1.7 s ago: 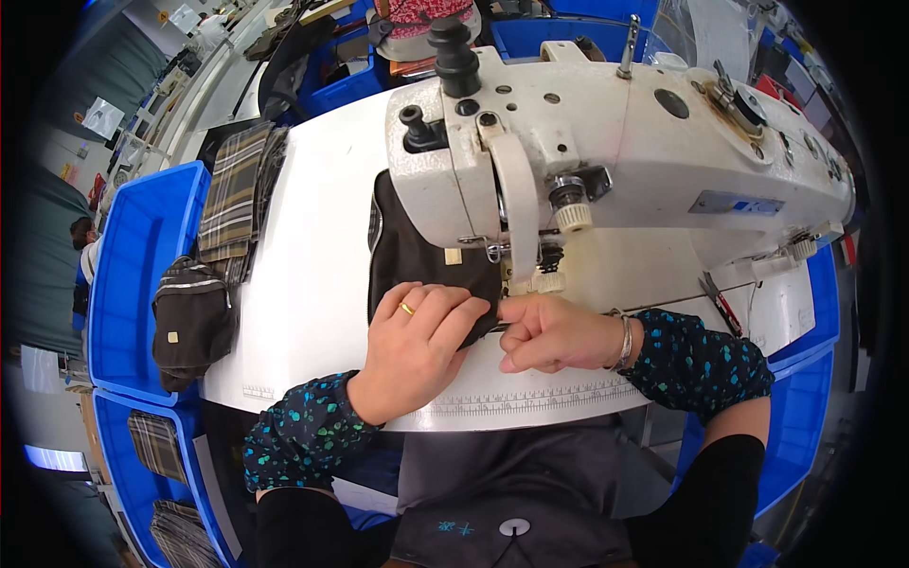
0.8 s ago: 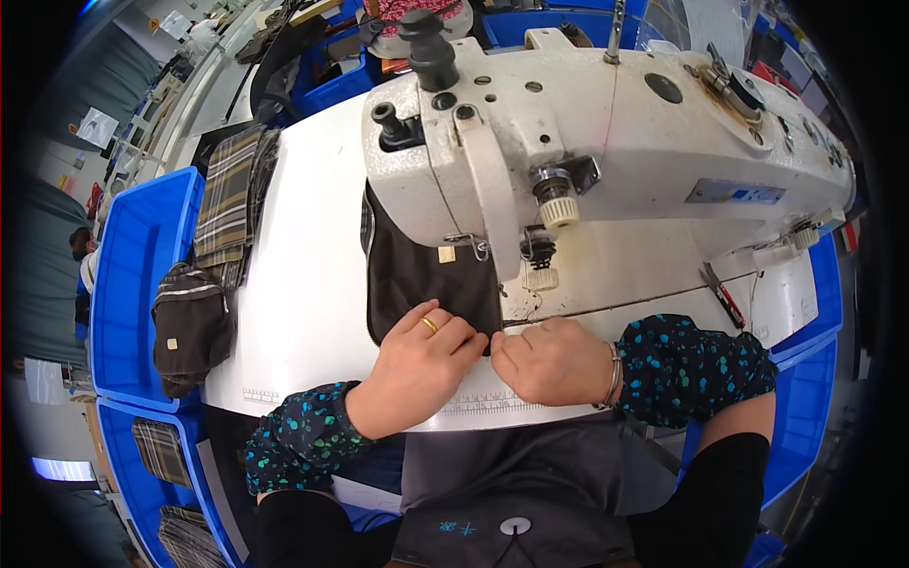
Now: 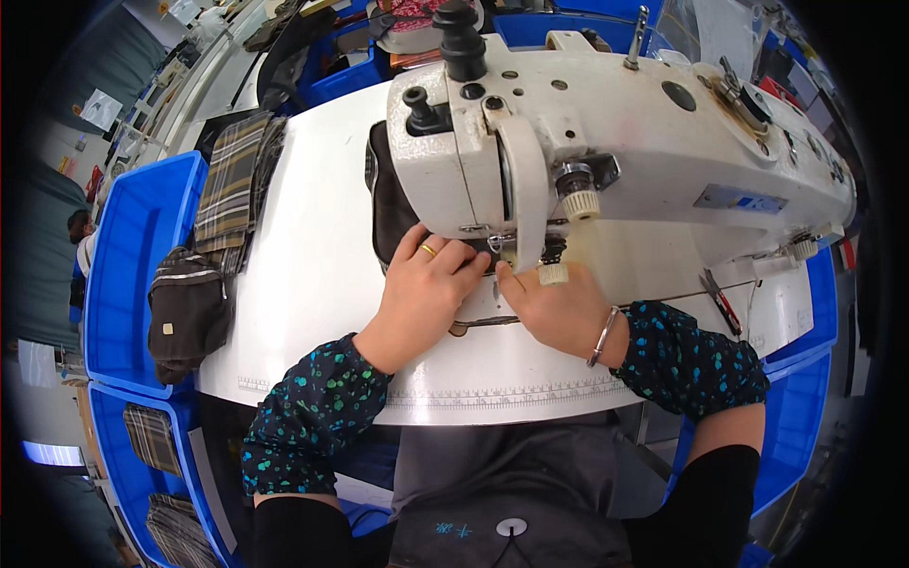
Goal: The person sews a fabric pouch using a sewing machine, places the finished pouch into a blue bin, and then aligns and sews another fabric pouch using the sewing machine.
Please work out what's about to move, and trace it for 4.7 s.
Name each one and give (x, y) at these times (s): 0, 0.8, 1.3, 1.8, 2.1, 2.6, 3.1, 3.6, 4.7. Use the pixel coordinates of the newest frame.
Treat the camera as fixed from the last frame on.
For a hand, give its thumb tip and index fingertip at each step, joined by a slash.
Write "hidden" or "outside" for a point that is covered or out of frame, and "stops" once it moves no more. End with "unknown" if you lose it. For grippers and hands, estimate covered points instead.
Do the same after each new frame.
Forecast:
dark zippered fabric pouch: (398, 206) (391, 227) (578, 387) (788, 449) (740, 437) (728, 414) hidden hidden hidden
plaid fabric panel: (236, 182) (236, 182) (236, 182) (236, 182) (236, 182) (236, 182) (236, 182) (234, 175) (253, 168)
left hand: (466, 280)/(483, 257) (446, 301)/(463, 279) (468, 403)/(476, 373) (419, 327)/(422, 313) (419, 326)/(421, 312) (425, 338)/(427, 326) (419, 344)/(421, 325) (258, 210)/(257, 201) (265, 199)/(257, 203)
right hand: (520, 297)/(503, 269) (507, 321)/(517, 315) (661, 422)/(658, 411) (809, 463)/(807, 465) (763, 468)/(770, 470) (693, 418)/(697, 392) (740, 421)/(745, 402) (712, 375)/(714, 367) (570, 373)/(567, 368)

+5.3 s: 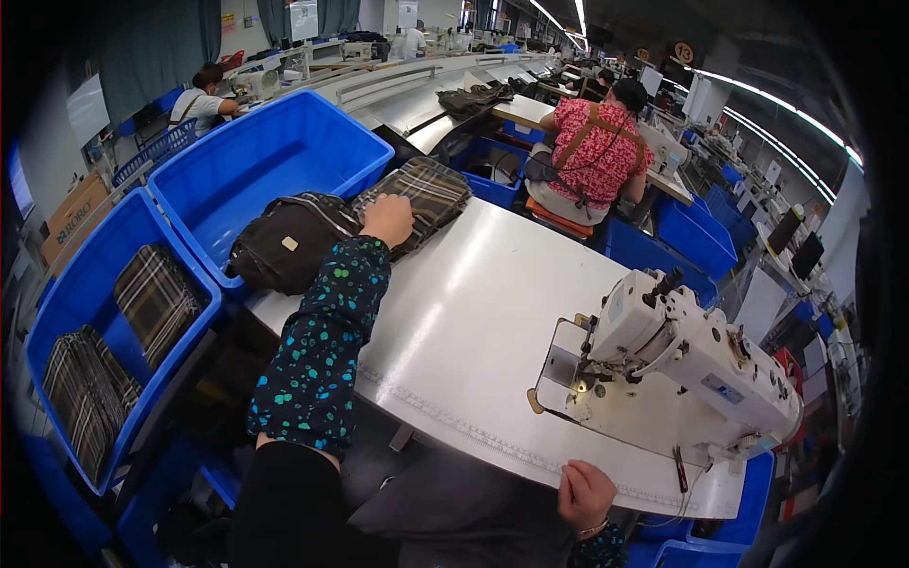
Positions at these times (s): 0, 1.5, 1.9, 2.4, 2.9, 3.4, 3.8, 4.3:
plaid fabric panel: (422, 196) (490, 388) (504, 394) (517, 411) (517, 411) (517, 411) (517, 411) (511, 418)
dark zippered fabric pouch: (288, 241) (320, 231) (329, 316) (477, 524) outside (494, 515) (508, 380) (491, 375)
left hand: (412, 220)/(401, 216) (293, 167)/(295, 174) (302, 274)/(317, 291) (496, 493)/(468, 500) (489, 559)/(463, 553) (386, 485)/(400, 467) (424, 391)/(448, 366) (540, 377)/(530, 355)
right hand: (565, 476)/(567, 469) (535, 442)/(540, 424) (547, 449)/(549, 429) (522, 527)/(522, 526) (484, 558)/(492, 548) (593, 547)/(610, 535) (563, 429)/(561, 421) (537, 430)/(539, 421)

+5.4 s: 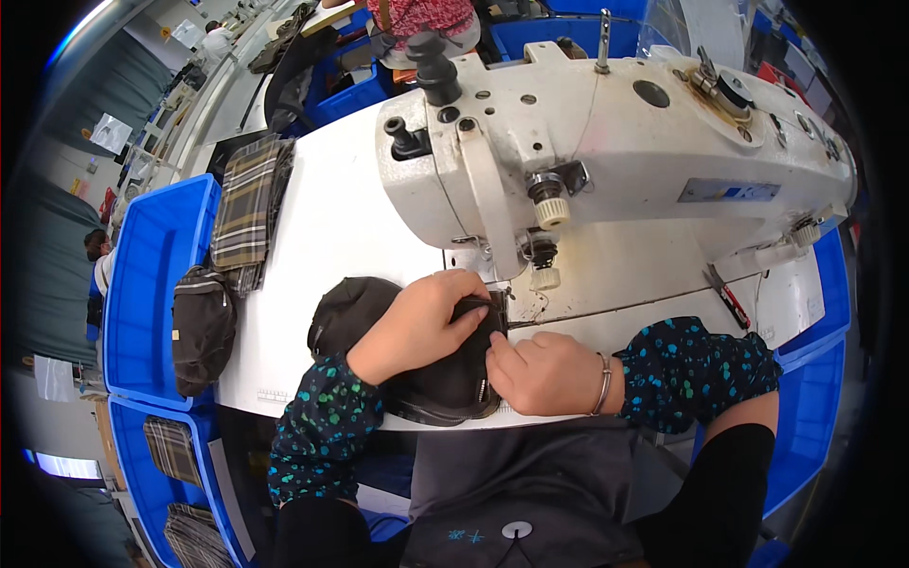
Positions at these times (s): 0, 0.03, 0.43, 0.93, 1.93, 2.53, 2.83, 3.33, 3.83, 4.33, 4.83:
plaid fabric panel: (433, 415) (433, 415) (433, 411) (435, 409) (443, 397) (440, 372) (445, 365) (364, 365) (361, 368) (361, 331) (352, 325)
dark zippered fabric pouch: (412, 362) (412, 362) (412, 358) (413, 355) (391, 328) (398, 308) (397, 302) (406, 300) (404, 301) (391, 270) (387, 266)
left hand: (485, 317)/(483, 306) (487, 317)/(484, 307) (483, 301)/(474, 290) (486, 293)/(476, 287) (479, 281)/(469, 272) (479, 254)/(481, 241) (464, 251)/(460, 232) (484, 351)/(496, 320) (488, 350)/(503, 323) (486, 294)/(494, 270) (480, 295)/(470, 284)
right hand: (508, 376)/(503, 356) (507, 376)/(503, 356) (510, 366)/(507, 348) (509, 363)/(514, 345) (512, 341)/(508, 323) (515, 312)/(509, 295) (519, 309)/(509, 287) (523, 371)/(516, 352) (522, 375)/(513, 352) (519, 330)/(506, 304) (510, 339)/(503, 322)

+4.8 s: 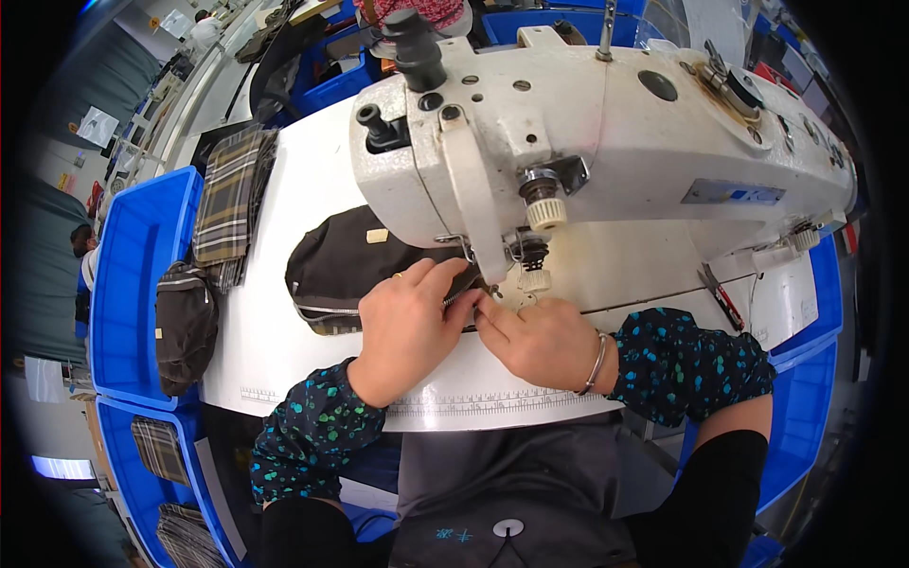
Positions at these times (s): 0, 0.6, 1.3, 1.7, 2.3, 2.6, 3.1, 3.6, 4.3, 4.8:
plaid fabric panel: (335, 324) (340, 323) (335, 324) (335, 324) (365, 353) (380, 368) (407, 392) (452, 380) (452, 369) (471, 278)
dark zippered fabric pouch: (372, 260) (374, 261) (372, 262) (372, 261) (361, 284) (356, 286) (371, 290) (405, 337) (398, 340) (426, 367)
left hand: (469, 291)/(459, 280) (467, 308)/(477, 292) (467, 314)/(481, 297) (462, 315)/(484, 294) (469, 294)/(474, 268) (458, 291)/(472, 266) (471, 312)/(482, 268) (460, 279)/(459, 263) (416, 258)/(411, 236) (443, 285)/(455, 264)
right hand: (499, 336)/(492, 318) (500, 344)/(492, 324) (501, 344)/(489, 322) (502, 340)/(489, 318) (499, 313)/(492, 292) (499, 316)/(488, 300) (502, 327)/(496, 311) (509, 312)/(507, 303) (498, 307)/(459, 287) (501, 324)/(492, 312)

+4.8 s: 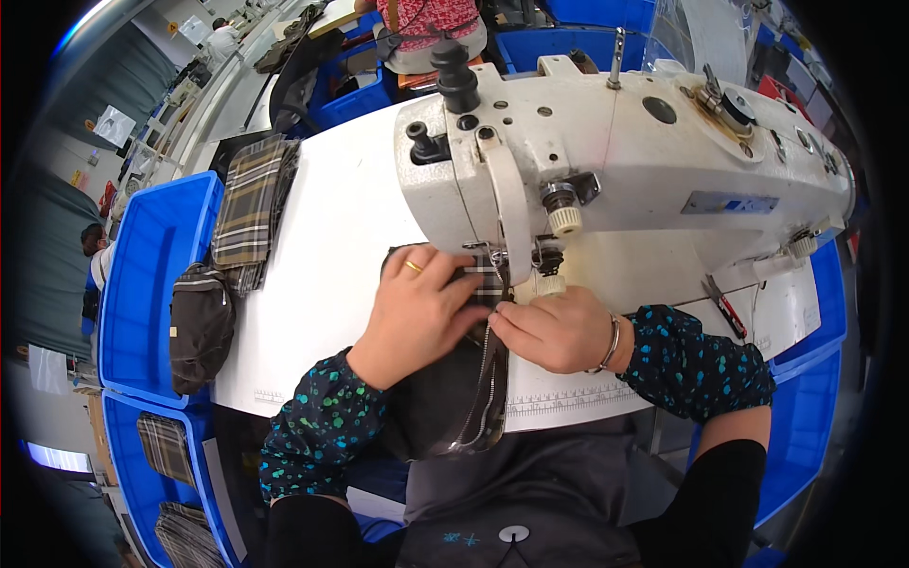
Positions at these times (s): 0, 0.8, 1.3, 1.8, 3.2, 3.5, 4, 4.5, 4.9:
plaid fabric panel: (486, 288) (474, 274) (484, 286) (494, 298) (448, 339) (479, 282) (466, 274) (465, 277) (467, 286)
dark zippered fabric pouch: (440, 372) (436, 361) (433, 341) (426, 307) (418, 278) (416, 278) (407, 266) (410, 286) (408, 287)
left hand: (458, 294)/(471, 275) (477, 339)/(498, 317) (482, 319)/(500, 300) (498, 343)/(502, 336) (404, 235)/(390, 232) (491, 362)/(494, 364) (476, 313)/(503, 298) (478, 356)/(501, 344) (479, 359)/(498, 347)
right hand: (513, 332)/(505, 320) (518, 375)/(514, 353) (525, 373)/(518, 343) (525, 388)/(519, 358) (509, 347)/(518, 343) (522, 347)/(515, 341) (527, 319)/(537, 325) (522, 392)/(513, 364) (510, 397)/(494, 370)

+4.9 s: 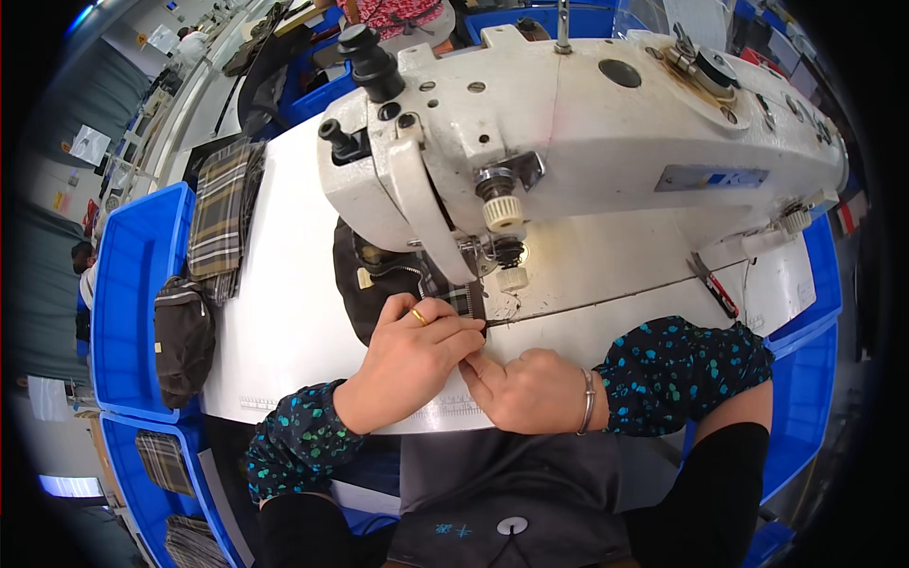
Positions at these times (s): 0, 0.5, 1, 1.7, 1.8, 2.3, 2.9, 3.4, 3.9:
plaid fabric panel: (438, 278) (437, 274) hidden hidden hidden hidden (344, 255) (341, 261) (344, 265)
dark zippered fabric pouch: (376, 284) (378, 283) (364, 242) (364, 237) (363, 238) (357, 257) (341, 304) (334, 312) (341, 318)
left hand: (455, 353)/(473, 340) (456, 354)/(477, 340) (453, 301)/(468, 283) (449, 305)/(468, 281) (447, 307)/(468, 282) (450, 293)/(462, 270) (453, 319)/(455, 271) (426, 306)/(448, 269) (447, 317)/(458, 291)
right hand: (491, 390)/(472, 363) (502, 386)/(486, 363) (493, 326)/(479, 304) (490, 330)/(473, 308) (490, 330)/(473, 307) (483, 320)/(478, 308) (487, 322)/(492, 317) (480, 332)/(471, 315) (483, 337)/(484, 323)

